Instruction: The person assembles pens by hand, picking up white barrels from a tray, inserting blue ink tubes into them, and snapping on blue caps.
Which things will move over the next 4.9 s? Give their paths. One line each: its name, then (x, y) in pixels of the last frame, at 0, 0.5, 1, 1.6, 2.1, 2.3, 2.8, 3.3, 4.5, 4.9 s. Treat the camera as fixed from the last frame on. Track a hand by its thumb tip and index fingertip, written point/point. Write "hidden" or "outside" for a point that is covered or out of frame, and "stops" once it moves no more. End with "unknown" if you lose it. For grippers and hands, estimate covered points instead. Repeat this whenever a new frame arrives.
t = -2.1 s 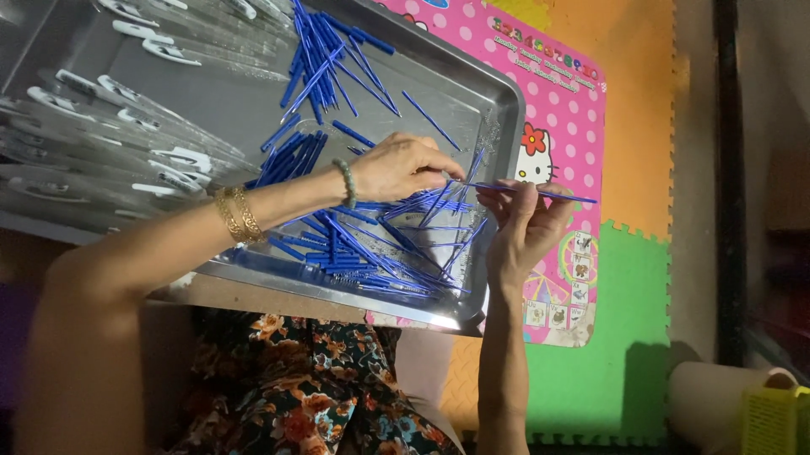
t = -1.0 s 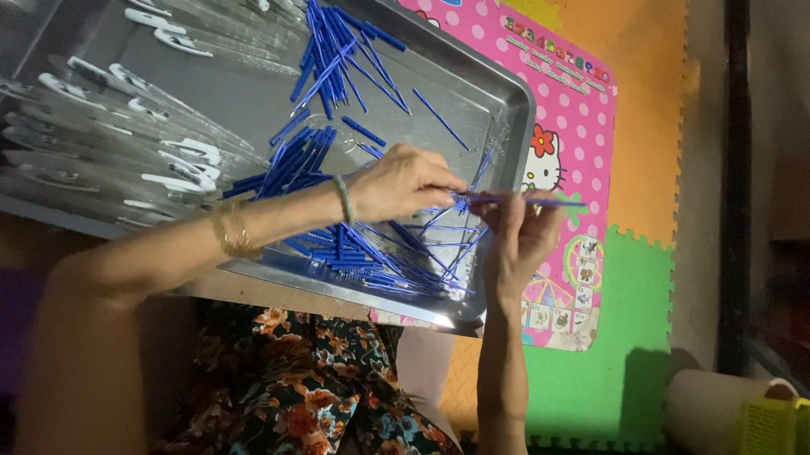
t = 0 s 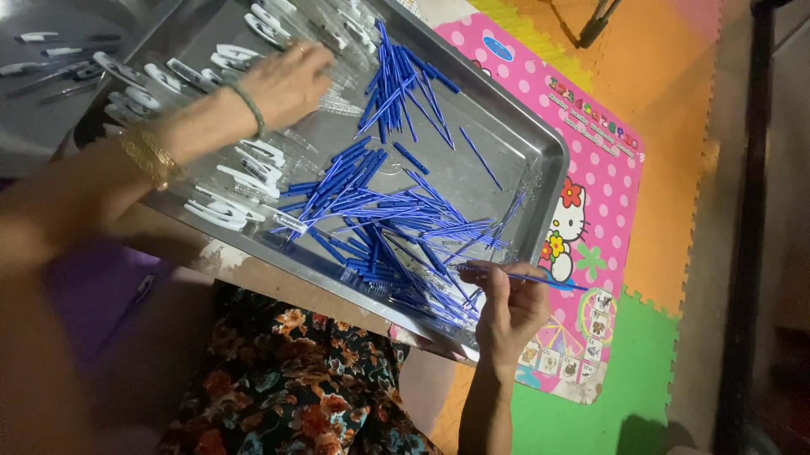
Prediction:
thin blue ink tube: (525, 278) (530, 296) (543, 320) (544, 295) hidden hidden hidden hidden hidden hidden
clear pen barrel with white clip: hidden (386, 159) (399, 210) (427, 246) (412, 255) (413, 247) (418, 256) (419, 267) (416, 284) (414, 284)
short blue pen cap: hidden hidden hidden hidden hidden hidden (456, 266) (474, 273) (472, 289) (467, 288)
left hand: (330, 80)/(328, 67) (388, 162)/(386, 140) (387, 196)/(381, 187) (411, 255)/(418, 268) (425, 264)/(440, 247) (419, 259)/(437, 234) (439, 270)/(443, 256) (433, 274)/(459, 254) (428, 295)/(453, 277) (426, 296)/(450, 280)
right hand: (496, 270)/(498, 270) (498, 279)/(509, 279) (514, 302)/(523, 303) (476, 261)/(485, 257) (432, 261)/(443, 256) (432, 259)/(443, 253) (437, 282)/(448, 267) (476, 280)/(474, 272) (485, 290)/(486, 288) (473, 287)/(476, 285)

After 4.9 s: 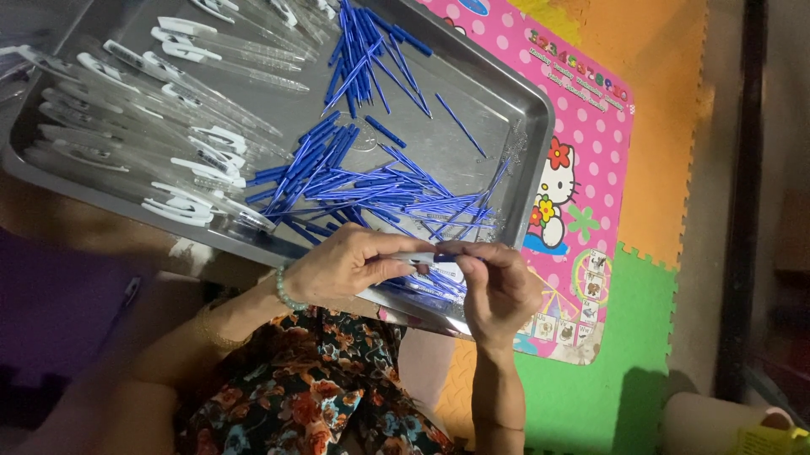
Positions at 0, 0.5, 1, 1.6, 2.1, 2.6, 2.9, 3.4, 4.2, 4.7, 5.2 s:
clear pen barrel with white clip: (397, 258) (405, 254) (383, 242) (385, 245) (385, 244) hidden hidden hidden hidden hidden hidden
thin blue ink tube: hidden hidden hidden hidden hidden hidden hidden (395, 231) (369, 196) stops
left hand: (411, 270)/(434, 250) (417, 265)/(437, 246) (396, 236)/(421, 240) (394, 241)/(412, 254) (391, 240)/(411, 249) (358, 242)/(377, 242) (355, 231)/(373, 218) (399, 234)/(411, 222) (357, 172)/(366, 163) (353, 172)/(365, 161) (363, 178)/(375, 169)
right hand: (457, 256)/(460, 254) (452, 268)/(445, 246) (472, 247)/(471, 208) (440, 224)/(434, 214) (432, 241)/(432, 214) (425, 194)/(423, 180) (433, 185)/(427, 178) (410, 242)/(403, 234) (410, 241)/(409, 237) (412, 246)/(412, 243) (405, 251)/(409, 245)

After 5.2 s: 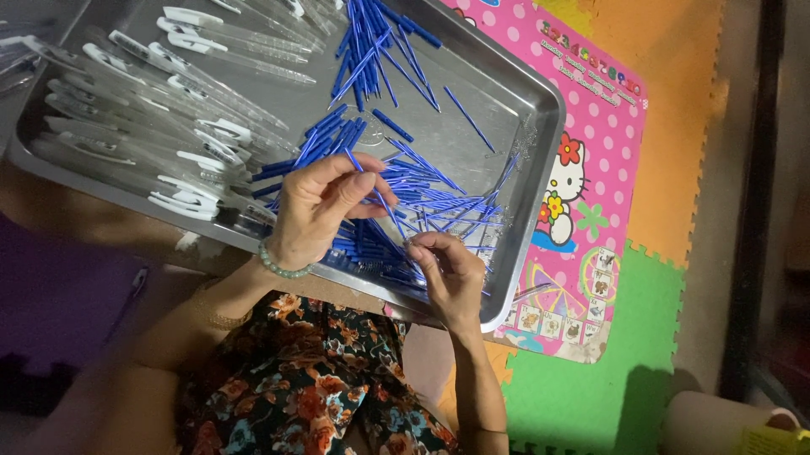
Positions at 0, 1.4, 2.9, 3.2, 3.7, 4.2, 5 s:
thin blue ink tube: (377, 195) (519, 249) hidden hidden hidden hidden hidden
clear pen barrel with white clip: (240, 61) (371, 147) (385, 219) (392, 215) (401, 229) (402, 228) (402, 238)
short blue pen cap: hidden hidden hidden (442, 220) (473, 216) (467, 213) (466, 235)
left hand: (371, 174)/(384, 165) (363, 129)/(359, 116) (395, 223)/(404, 199) (400, 223)/(412, 203) (416, 231)/(432, 207) (416, 231)/(433, 207) (412, 242)/(438, 224)
right hand: (412, 248)/(416, 241) (462, 222)/(478, 223) (389, 243)/(395, 238) (430, 228)/(435, 222) (486, 213)/(504, 190) (475, 222)/(472, 205) (466, 253)/(467, 206)

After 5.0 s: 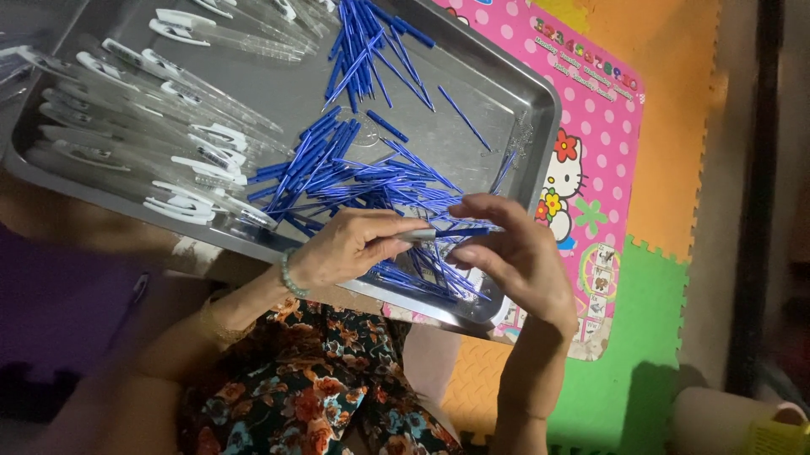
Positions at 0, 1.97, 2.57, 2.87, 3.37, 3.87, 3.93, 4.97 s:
thin blue ink tube: hidden (408, 210) (307, 193) (314, 196) (324, 197) (351, 214) (359, 221) (477, 239)
left hand: (407, 240)/(432, 222) (142, 231)/(158, 191) (313, 191)/(324, 179) (318, 189)/(329, 169) (321, 189)/(334, 166) (354, 207)/(368, 192) (360, 213)/(374, 203) (327, 121)/(329, 102)
right hand: (460, 251)/(460, 203) (413, 231)/(416, 221) (346, 227)/(337, 222) (365, 231)/(363, 225) (380, 242)/(382, 238) (366, 249)/(372, 238) (363, 252)/(368, 239) (421, 221)/(438, 217)

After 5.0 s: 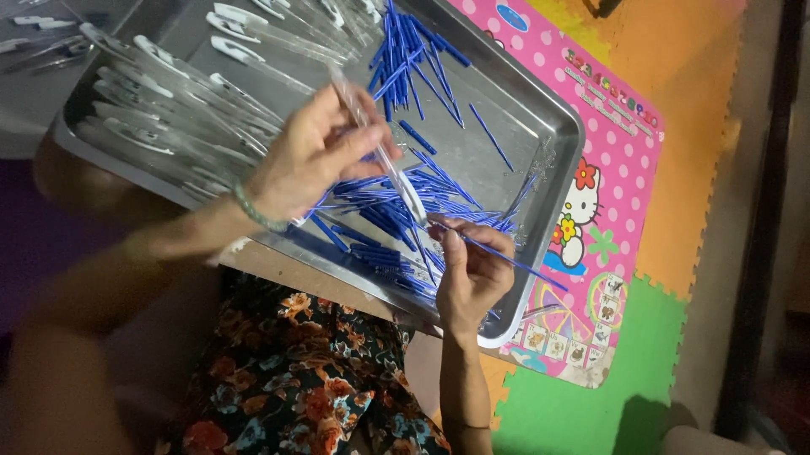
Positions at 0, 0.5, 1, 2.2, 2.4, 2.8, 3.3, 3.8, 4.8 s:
thin blue ink tube: (504, 258) (512, 269) (527, 231) hidden hidden hidden hidden hidden hidden
clear pen barrel with white clip: (378, 145) (391, 180) (428, 150) (433, 85) (433, 90) (411, 94) (410, 108) (436, 77) (448, 146)
short blue pen cap: (418, 138) (418, 138) (418, 138) hidden hidden (439, 104) (469, 103) (508, 96) (517, 144)
left hand: (373, 131)/(378, 113) (369, 160)/(373, 145) (402, 127)/(404, 118) (440, 106)/(465, 71) (445, 105)/(465, 65) (423, 106)/(434, 68) (435, 138)/(446, 97) (471, 94)/(473, 91) (465, 152)/(488, 137)
right hand: (450, 235)/(467, 233) (462, 243)/(478, 243) (482, 219)/(499, 195) (503, 105)/(501, 77) (433, 122)/(435, 114) (439, 122)/(437, 118) (475, 104)/(491, 77) (538, 93)/(529, 89) (535, 145)/(532, 134)

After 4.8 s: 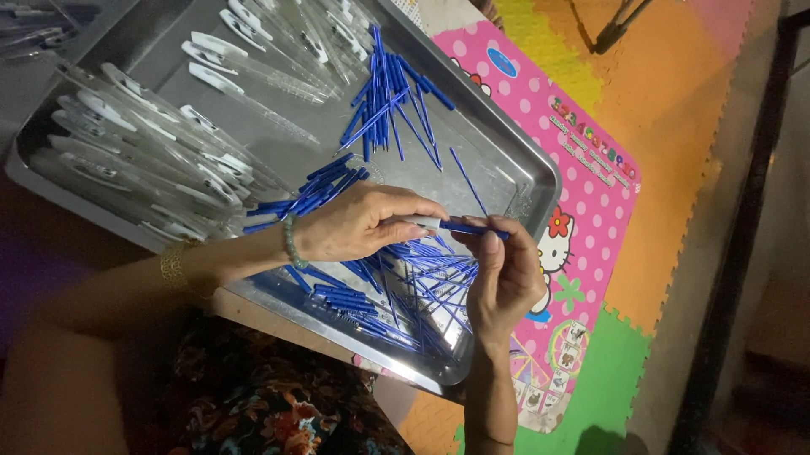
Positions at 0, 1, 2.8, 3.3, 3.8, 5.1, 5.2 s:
clear pen barrel with white clip: (405, 221) (398, 245) hidden hidden hidden hidden hidden
short blue pen cap: (473, 229) (454, 252) hidden hidden hidden hidden hidden
left hand: (421, 230)/(447, 216) (413, 251)/(438, 238) unknown
right hand: (490, 234)/(490, 221) (457, 256)/(470, 244) (399, 247)/(396, 235) (374, 210)/(367, 203) (424, 242)/(426, 234) (457, 279)/(459, 262) (450, 278)/(452, 261)

